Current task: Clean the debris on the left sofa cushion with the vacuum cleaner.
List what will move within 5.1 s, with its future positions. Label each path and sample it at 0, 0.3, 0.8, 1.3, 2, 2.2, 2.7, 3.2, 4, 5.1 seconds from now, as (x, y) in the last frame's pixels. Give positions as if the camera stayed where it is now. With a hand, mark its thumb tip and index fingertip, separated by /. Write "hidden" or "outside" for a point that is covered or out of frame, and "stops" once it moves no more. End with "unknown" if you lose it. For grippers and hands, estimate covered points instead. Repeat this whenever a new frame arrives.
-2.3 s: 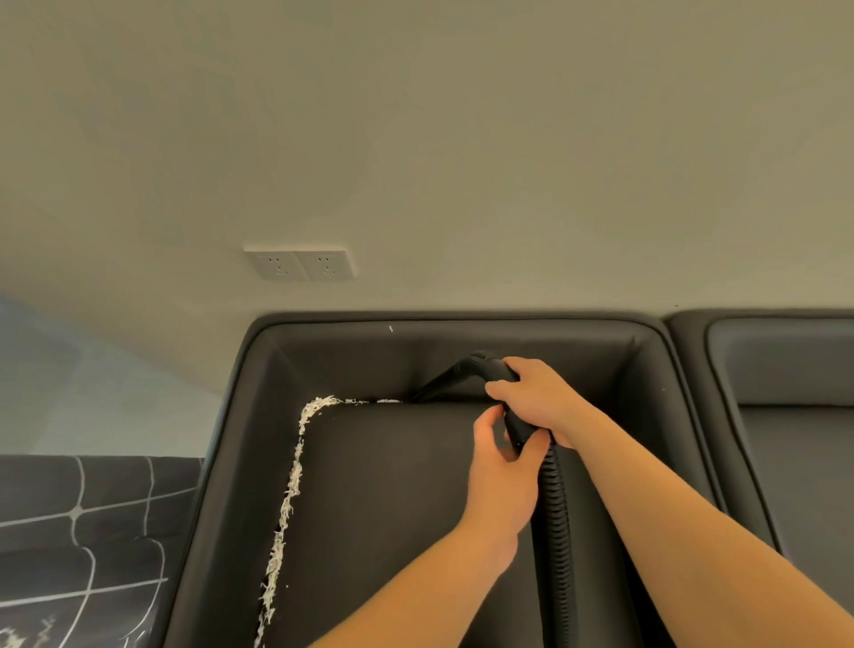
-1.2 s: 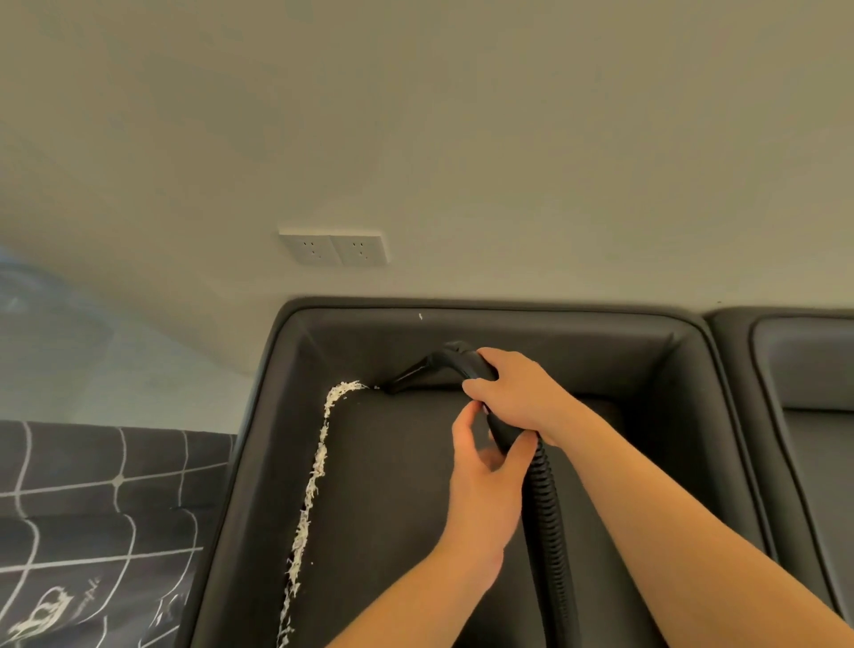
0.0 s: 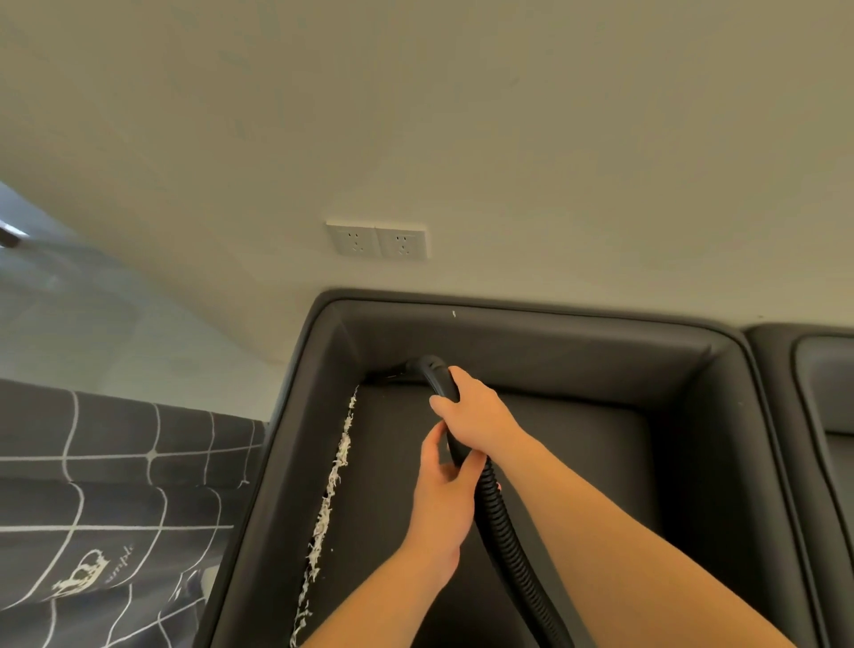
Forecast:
black vacuum hose with handle and crevice nozzle: (448, 398) (435, 412) (424, 428) (461, 428) (410, 455) (424, 455) (422, 499) (400, 584) (356, 625) (385, 622)
left hand: (487, 444)/(456, 415) (478, 465)/(443, 430) (465, 477)/(430, 445) (511, 498)/(469, 448) (463, 523)/(427, 473) (477, 530)/(445, 478) (481, 583)/(445, 521) (381, 591)/(395, 583) (355, 622)/(343, 593) (382, 620)/(363, 590)
right hand: (433, 394)/(440, 379) (422, 412)/(431, 389) (410, 430)/(417, 408) (443, 433)/(447, 407) (399, 467)/(405, 421) (408, 467)/(410, 432) (407, 510)/(412, 463) (394, 617)/(386, 552) outside/(347, 582) outside/(357, 611)

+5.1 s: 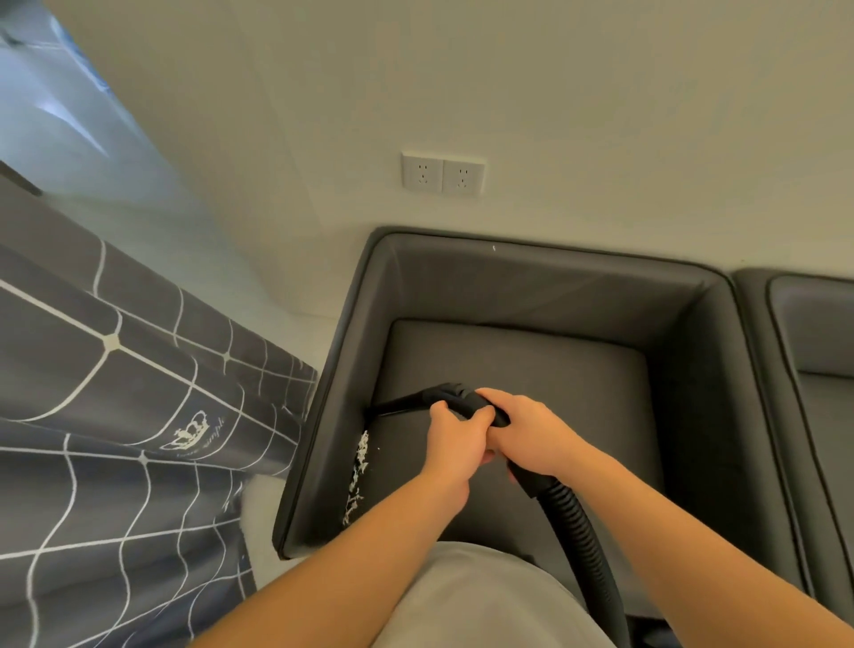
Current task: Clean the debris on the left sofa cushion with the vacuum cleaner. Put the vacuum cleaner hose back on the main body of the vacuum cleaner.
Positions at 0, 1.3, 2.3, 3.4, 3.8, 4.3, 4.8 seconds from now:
black vacuum hose with handle and crevice nozzle: (486, 410) (472, 443) (466, 505) outside outside outside outside
left hand: (484, 408)/(462, 400) (484, 440)/(430, 421) (479, 508)/(434, 481) outside/(438, 605) outside/(469, 617) outside/(417, 613) outside
right hand: (478, 424)/(465, 404) (465, 463)/(451, 445) (460, 533)/(445, 506) outside/(476, 621) outside outside/(442, 632) outside

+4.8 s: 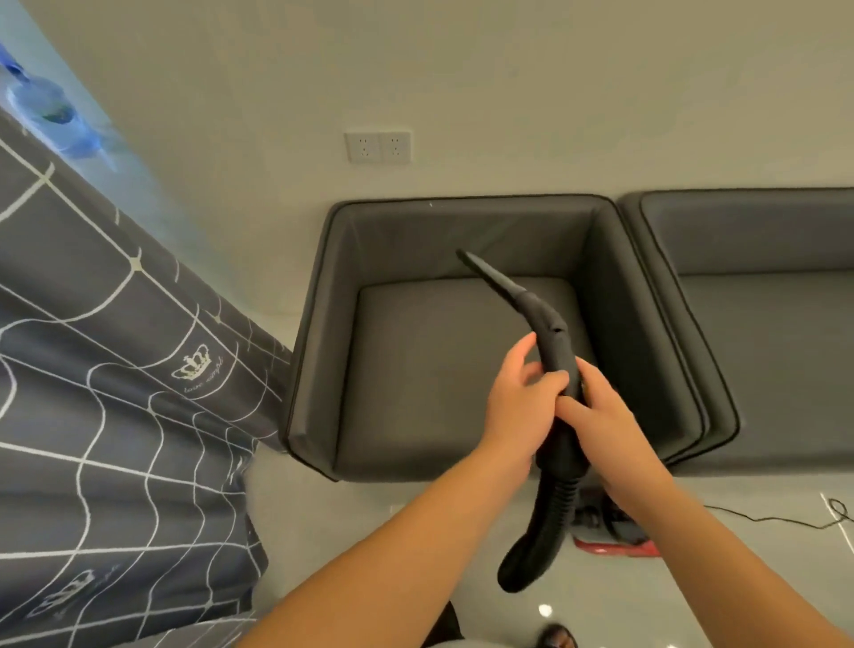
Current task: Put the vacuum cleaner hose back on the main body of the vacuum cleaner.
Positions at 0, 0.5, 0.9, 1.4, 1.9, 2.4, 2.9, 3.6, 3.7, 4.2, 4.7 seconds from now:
black vacuum hose with handle and crevice nozzle: (558, 361) outside outside (756, 553) (675, 535) (678, 624) outside outside outside outside outside
red and black vacuum cleaner body: (611, 526) (611, 526) (611, 526) (611, 526) (636, 517) (626, 603) outside outside stops
left hand: (560, 376)/(539, 333) outside outside (749, 579)/(735, 548) (668, 556)/(654, 531) outside/(659, 629) outside outside outside outside outside
right hand: (545, 396)/(542, 357) outside outside (775, 536)/(760, 535) (708, 548)/(698, 540) outside outside outside outside outside outside

